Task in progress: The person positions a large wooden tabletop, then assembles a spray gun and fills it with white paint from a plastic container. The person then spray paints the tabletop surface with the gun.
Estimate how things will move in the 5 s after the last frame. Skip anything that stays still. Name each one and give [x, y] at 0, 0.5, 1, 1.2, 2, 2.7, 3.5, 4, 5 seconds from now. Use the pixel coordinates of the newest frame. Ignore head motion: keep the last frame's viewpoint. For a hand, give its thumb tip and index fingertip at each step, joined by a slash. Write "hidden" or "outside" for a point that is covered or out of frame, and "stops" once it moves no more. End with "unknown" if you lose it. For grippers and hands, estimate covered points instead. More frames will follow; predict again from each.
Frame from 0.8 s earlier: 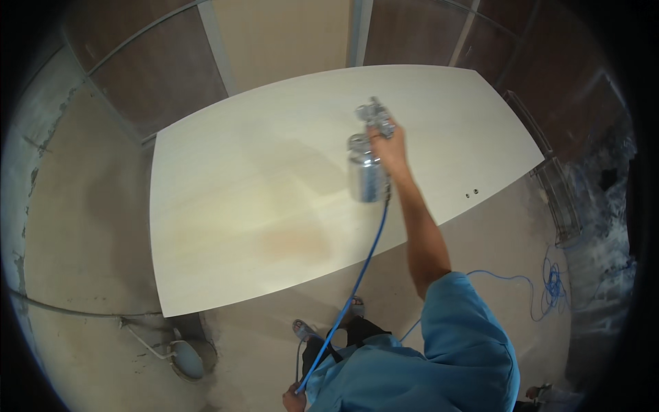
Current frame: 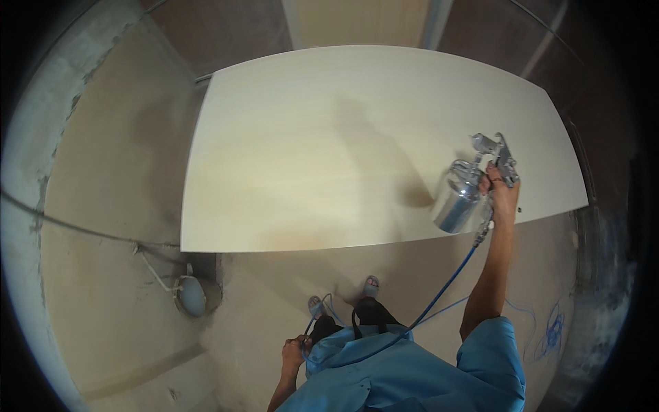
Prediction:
silver spray gun with metal cup: [472, 179] [449, 168] [498, 154] [505, 157] [339, 156] [230, 173] [491, 196] [296, 166] [477, 181]
blue air hose: [420, 319] [399, 324] [440, 316] [446, 312] [352, 301] [325, 314] [397, 319] [336, 318] [383, 315]
left hand: [308, 338]/[307, 336] [356, 385]/[355, 383] [348, 358]/[348, 356] [341, 340]/[342, 337] [278, 326]/[279, 326] [261, 338]/[263, 337] [298, 318]/[299, 315] [265, 338]/[270, 341] [275, 331]/[276, 329]
right hand: [489, 159]/[489, 161] [460, 140]/[459, 143] [505, 135]/[503, 110] [511, 140]/[515, 121] [350, 138]/[352, 140] [229, 156]/[232, 147] [498, 184]/[508, 169] [299, 149]/[302, 141] [486, 166]/[502, 145]

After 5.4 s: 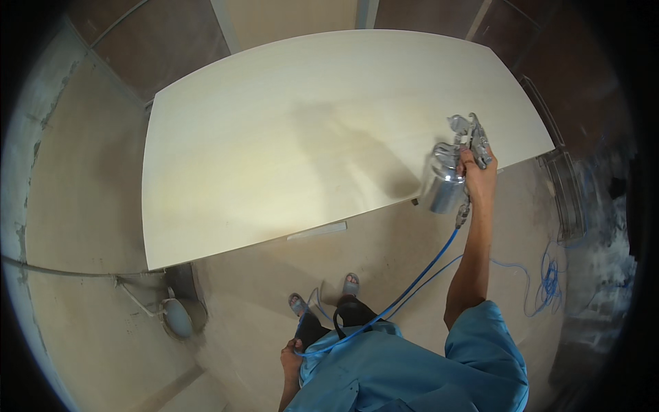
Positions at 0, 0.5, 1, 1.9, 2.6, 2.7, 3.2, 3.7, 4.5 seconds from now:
silver spray gun with metal cup: [453, 163] [234, 216] [198, 250] [461, 171] [167, 273] [165, 276] [390, 212] [493, 216] [181, 289]
blue air hose: [386, 311] [342, 328] [327, 340] [387, 314] [308, 360] [310, 355] [362, 330] [402, 332] [324, 362]
left hand: [298, 342]/[297, 340] [273, 372]/[279, 372] [263, 382]/[267, 381] [301, 355]/[297, 353] [260, 391]/[265, 390] [260, 392]/[264, 389] [269, 365]/[270, 364] [295, 351]/[294, 349] [248, 394]/[255, 395]
right hand: [460, 147]/[464, 137] [230, 197]/[235, 194] [193, 238]/[194, 204] [469, 153]/[474, 145] [163, 265]/[159, 230] [163, 266]/[159, 231] [397, 201]/[410, 168] [505, 206]/[518, 188] [184, 283]/[179, 247]

